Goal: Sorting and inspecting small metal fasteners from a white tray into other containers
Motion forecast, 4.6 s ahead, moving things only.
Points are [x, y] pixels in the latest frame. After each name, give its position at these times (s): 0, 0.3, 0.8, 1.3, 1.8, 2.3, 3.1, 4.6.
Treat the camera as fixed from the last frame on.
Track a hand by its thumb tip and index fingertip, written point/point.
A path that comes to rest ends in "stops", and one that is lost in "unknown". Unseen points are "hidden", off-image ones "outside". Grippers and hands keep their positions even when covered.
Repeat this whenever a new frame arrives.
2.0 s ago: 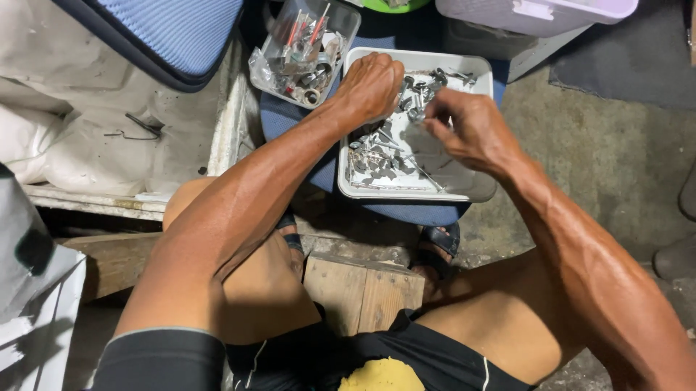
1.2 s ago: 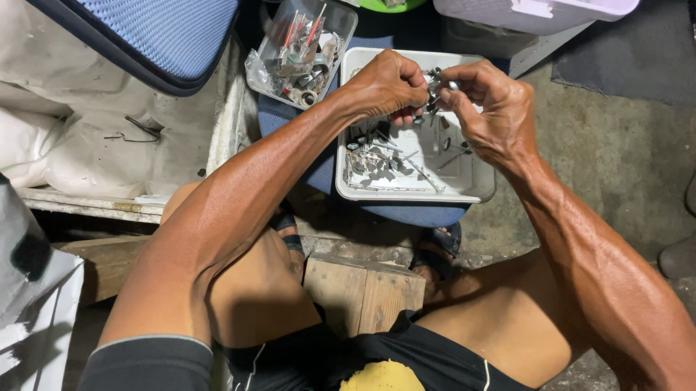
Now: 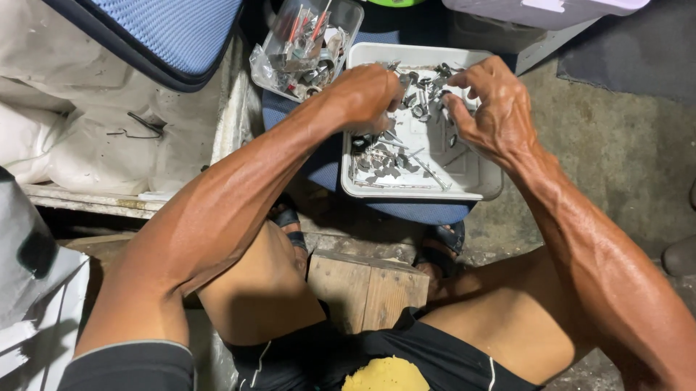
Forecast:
left hand: [382, 125]/[380, 120] [376, 116]/[376, 110] [385, 120]/[392, 122] [396, 121]/[403, 127] [425, 112]/[425, 104] [426, 95]/[428, 86] [398, 92]/[416, 72] [405, 113]/[401, 110]
right hand: [453, 90]/[457, 84] [420, 129]/[412, 128] [419, 146]/[409, 145] [455, 103]/[441, 85] [449, 91]/[456, 76] [435, 95]/[437, 83] [451, 112]/[439, 76] [496, 86]/[488, 63]

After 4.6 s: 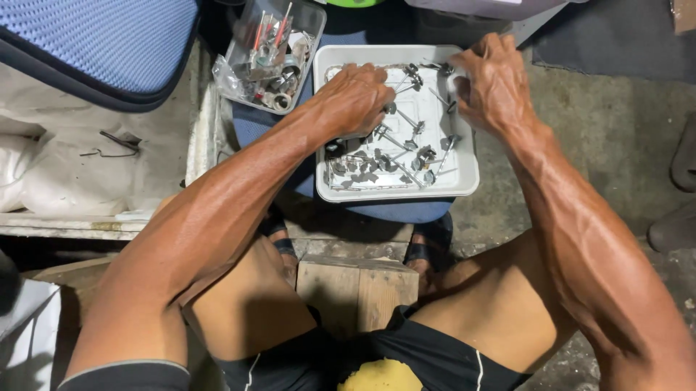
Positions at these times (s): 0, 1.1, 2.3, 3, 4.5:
left hand: [377, 114]/[373, 111] [381, 104]/[393, 80] [384, 142]/[388, 119] [388, 164]/[362, 149] [369, 69]/[373, 61]
right hand: [465, 81]/[455, 58] [432, 113]/[434, 117] [446, 130]/[456, 133] [452, 155]/[450, 131] [437, 116]/[438, 110]

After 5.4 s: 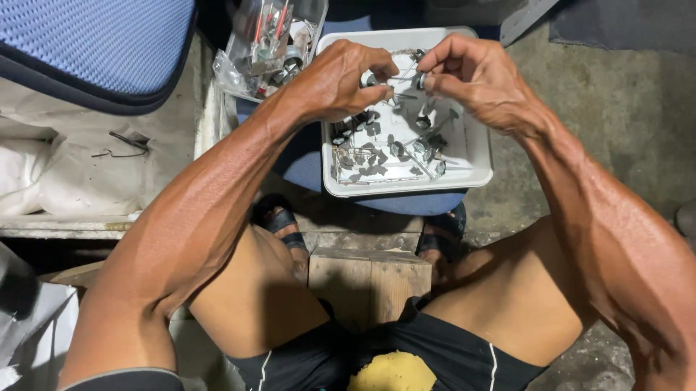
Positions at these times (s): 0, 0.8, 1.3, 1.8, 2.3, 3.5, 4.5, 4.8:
silver roofing nail: [413, 80] [423, 76] [432, 74] [387, 43] hidden hidden hidden hidden
silver roofing nail: hidden hidden hidden hidden hidden [444, 63] [429, 64] [381, 41]
left hand: [391, 93]/[393, 81] [413, 79]/[409, 75] [414, 71]/[411, 78] [407, 45]/[409, 51] [374, 57]/[374, 70] [422, 65]/[421, 76] [427, 64]/[426, 60] [381, 41]/[383, 47]
right hand: [428, 81]/[425, 72] [427, 72]/[437, 68] [438, 66]/[447, 63] [457, 88]/[432, 83] [481, 85]/[461, 78] [457, 66]/[450, 48] [438, 60]/[450, 66] [470, 69]/[475, 79]

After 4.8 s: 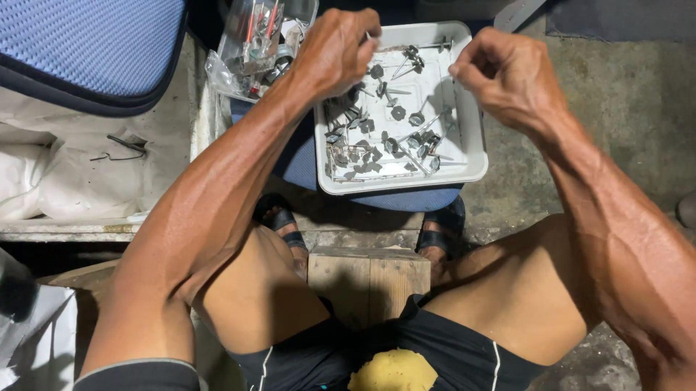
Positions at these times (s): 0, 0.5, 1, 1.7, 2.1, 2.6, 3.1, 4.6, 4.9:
silver roofing nail: hidden [429, 87] [426, 82] [428, 71] hidden hidden hidden hidden hidden
left hand: [373, 39]/[375, 45] [393, 102]/[392, 108] [399, 85]/[404, 87] [417, 64]/[420, 63] [353, 68]/[364, 64] [404, 60]/[395, 73] [400, 75]/[397, 85] [333, 57]/[349, 69] [369, 62]/[367, 60]
right hand: [461, 64]/[466, 74] [436, 91]/[435, 92] [440, 87]/[437, 86] [428, 78]/[444, 78] [426, 83]/[432, 85] [425, 66]/[422, 60] [415, 71]/[415, 71] [420, 96]/[425, 99] [417, 92]/[413, 91]

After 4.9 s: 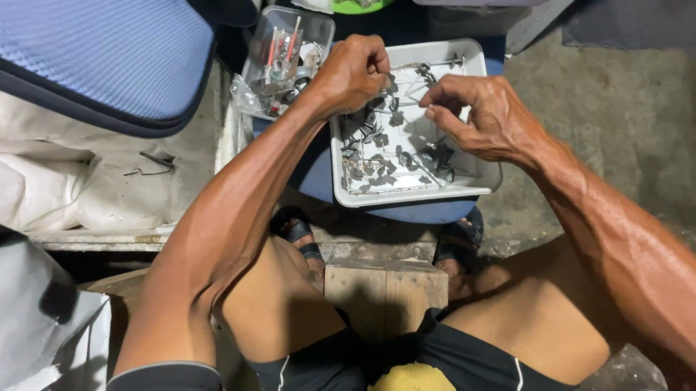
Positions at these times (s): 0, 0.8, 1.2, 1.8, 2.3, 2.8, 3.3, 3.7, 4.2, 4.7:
silver roofing nail: [418, 102] [408, 102] [418, 97] [428, 90] hidden hidden hidden hidden hidden hidden
left hand: [384, 80]/[382, 79] [400, 87]/[401, 85] [402, 91]/[400, 88] [411, 86]/[419, 93] [355, 83]/[351, 92] [353, 65]/[346, 68] [397, 90]/[394, 92] [428, 104]/[419, 94] [428, 89]/[415, 94] [414, 57]/[387, 72]
right hand: [430, 108]/[427, 107] [420, 111]/[419, 113] [430, 102]/[427, 100] [433, 97]/[433, 78] [408, 94]/[403, 79] [386, 98]/[386, 90] [422, 100]/[422, 103] [440, 102]/[440, 105] [426, 104]/[425, 92] [435, 117]/[431, 120]

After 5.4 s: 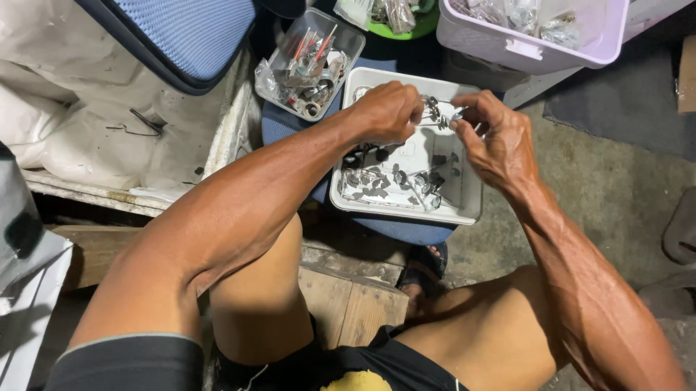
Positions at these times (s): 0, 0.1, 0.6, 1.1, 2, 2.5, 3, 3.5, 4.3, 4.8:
silver roofing nail: [457, 116] [456, 124] [460, 130] [451, 128] [437, 117] [437, 120] hidden hidden hidden hidden
silver roofing nail: hidden hidden hidden hidden hidden hidden hidden [465, 127] [461, 131] [451, 139]
left hand: [411, 131]/[413, 131] [399, 141]/[404, 135] [407, 131]/[409, 133] [410, 126]/[414, 129] [420, 122]/[423, 122] [432, 117]/[433, 117] [406, 117]/[406, 119] [456, 133]/[448, 135] [436, 126]/[438, 135] [443, 126]/[442, 133]
right hand: [455, 124]/[452, 107] [458, 127]/[451, 117] [463, 130]/[461, 118] [453, 130]/[453, 117] [442, 117]/[442, 110] [443, 117]/[436, 103] [453, 138]/[450, 131] [464, 133]/[465, 121] [476, 139]/[472, 135] [462, 144]/[460, 140]

